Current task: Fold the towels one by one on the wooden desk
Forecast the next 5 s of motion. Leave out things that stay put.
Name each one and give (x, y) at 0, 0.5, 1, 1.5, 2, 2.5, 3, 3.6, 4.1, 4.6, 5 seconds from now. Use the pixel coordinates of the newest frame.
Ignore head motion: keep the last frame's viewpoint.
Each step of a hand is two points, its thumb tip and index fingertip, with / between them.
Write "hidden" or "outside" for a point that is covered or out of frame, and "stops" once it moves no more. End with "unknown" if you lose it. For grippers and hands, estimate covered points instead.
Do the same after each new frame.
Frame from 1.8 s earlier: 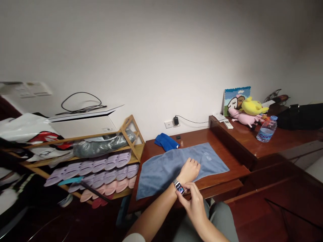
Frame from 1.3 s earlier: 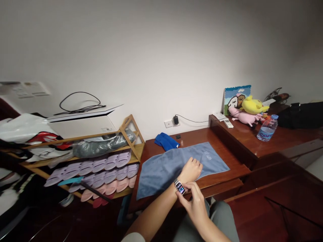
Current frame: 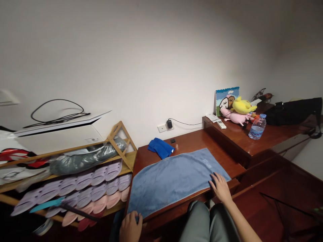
left hand: (138, 214)/(139, 216) (138, 221)/(141, 210) (140, 185)/(140, 180) (146, 176)/(145, 171) (143, 176)/(145, 176) (142, 171)/(144, 167) (143, 168)/(144, 165) (147, 174)/(145, 168) stops
right hand: (211, 181)/(211, 176) (214, 184)/(213, 177) (209, 172)/(209, 168) (203, 166)/(202, 161) (203, 157)/(202, 152) (203, 156)/(203, 151) unknown

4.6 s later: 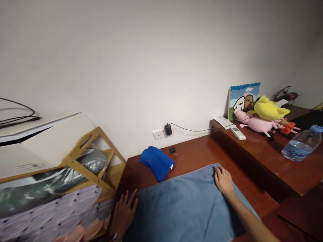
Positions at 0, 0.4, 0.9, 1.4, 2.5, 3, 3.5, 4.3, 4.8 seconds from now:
light blue towel: (182, 207) (180, 211) (180, 210) (179, 207) (179, 219) (181, 216) stops
right hand: (214, 174)/(213, 168) (218, 177)/(216, 175) (220, 190)/(218, 184) (219, 189)/(218, 180) (221, 190)/(220, 180) (221, 190)/(219, 179) stops

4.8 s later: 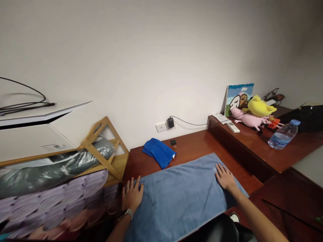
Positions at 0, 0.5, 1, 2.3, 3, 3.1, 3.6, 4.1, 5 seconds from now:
light blue towel: (184, 194) (180, 196) (180, 201) outside (162, 239) (160, 237) (165, 224) (172, 219) (174, 227)
left hand: (140, 185)/(138, 177) (139, 186)/(137, 178) (133, 186)/(131, 181) (166, 210)/(168, 198) (148, 210)/(149, 208) (145, 208)/(145, 207) (124, 200)/(126, 195) (112, 202)/(113, 196) (111, 228)/(104, 218)
right hand: (216, 172)/(216, 165) (210, 161)/(212, 157) (212, 161)/(210, 156) (168, 205)/(162, 189) (179, 204)/(176, 204) (182, 202)/(181, 203) (205, 190)/(202, 189) (234, 198)/(231, 192) (254, 197)/(249, 191)

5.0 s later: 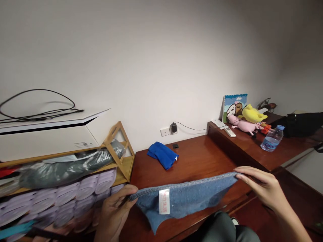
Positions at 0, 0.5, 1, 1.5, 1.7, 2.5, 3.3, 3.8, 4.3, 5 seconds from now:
light blue towel: (183, 198) (183, 205) (184, 204) (180, 192) (181, 193) (182, 195) (183, 198) stops
left hand: (138, 199)/(132, 193) (135, 190)/(134, 184) unknown
right hand: (240, 178)/(237, 174) (237, 179)/(236, 176) (227, 162)/(226, 161) (196, 173)/(195, 168) (195, 184)/(195, 176) (207, 190)/(206, 183) (214, 197)/(208, 194) (200, 177)/(198, 171) (192, 172)/(193, 164) (197, 185)/(197, 175)

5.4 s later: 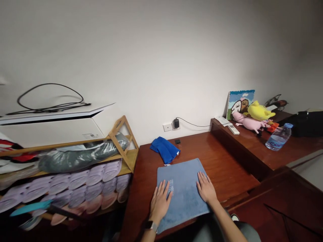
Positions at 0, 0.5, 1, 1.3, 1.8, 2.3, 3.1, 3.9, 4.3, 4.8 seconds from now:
light blue towel: (184, 191) (183, 189) (179, 188) (177, 187) (179, 188) (177, 189) (180, 190) stops
left hand: (171, 192)/(169, 181) (183, 201)/(184, 188) (174, 198)/(173, 187) (175, 200)/(177, 188) (160, 210)/(159, 195) (203, 196)/(201, 183) (163, 212)/(158, 197) (170, 198)/(169, 185) (164, 189)/(161, 179) (175, 182)/(176, 173)
right hand: (197, 182)/(197, 173) (190, 194)/(188, 183) (184, 192)/(183, 181) (176, 199)/(175, 187) (201, 189)/(202, 179) (202, 191)/(202, 181) (181, 194)/(182, 182) (186, 189)/(187, 177) (192, 190)/(194, 180) (178, 182)/(178, 173)

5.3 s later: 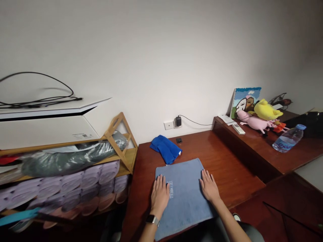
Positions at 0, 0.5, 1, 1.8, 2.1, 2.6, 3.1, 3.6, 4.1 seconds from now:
left hand: (168, 183)/(166, 175) (178, 171)/(180, 164) (175, 171)/(174, 164) (164, 181)/(162, 172) (181, 189)/(180, 179) (166, 195)/(164, 184) (168, 204)/(167, 191) (155, 202)/(157, 193) (149, 203)/(152, 199)
right hand: (200, 178)/(201, 170) (180, 169)/(180, 162) (195, 164)/(197, 158) (201, 175)/(202, 167) (187, 188)/(185, 178) (202, 184)/(203, 175) (192, 198)/(191, 185) (190, 202)/(188, 188) (164, 234)/(159, 221)

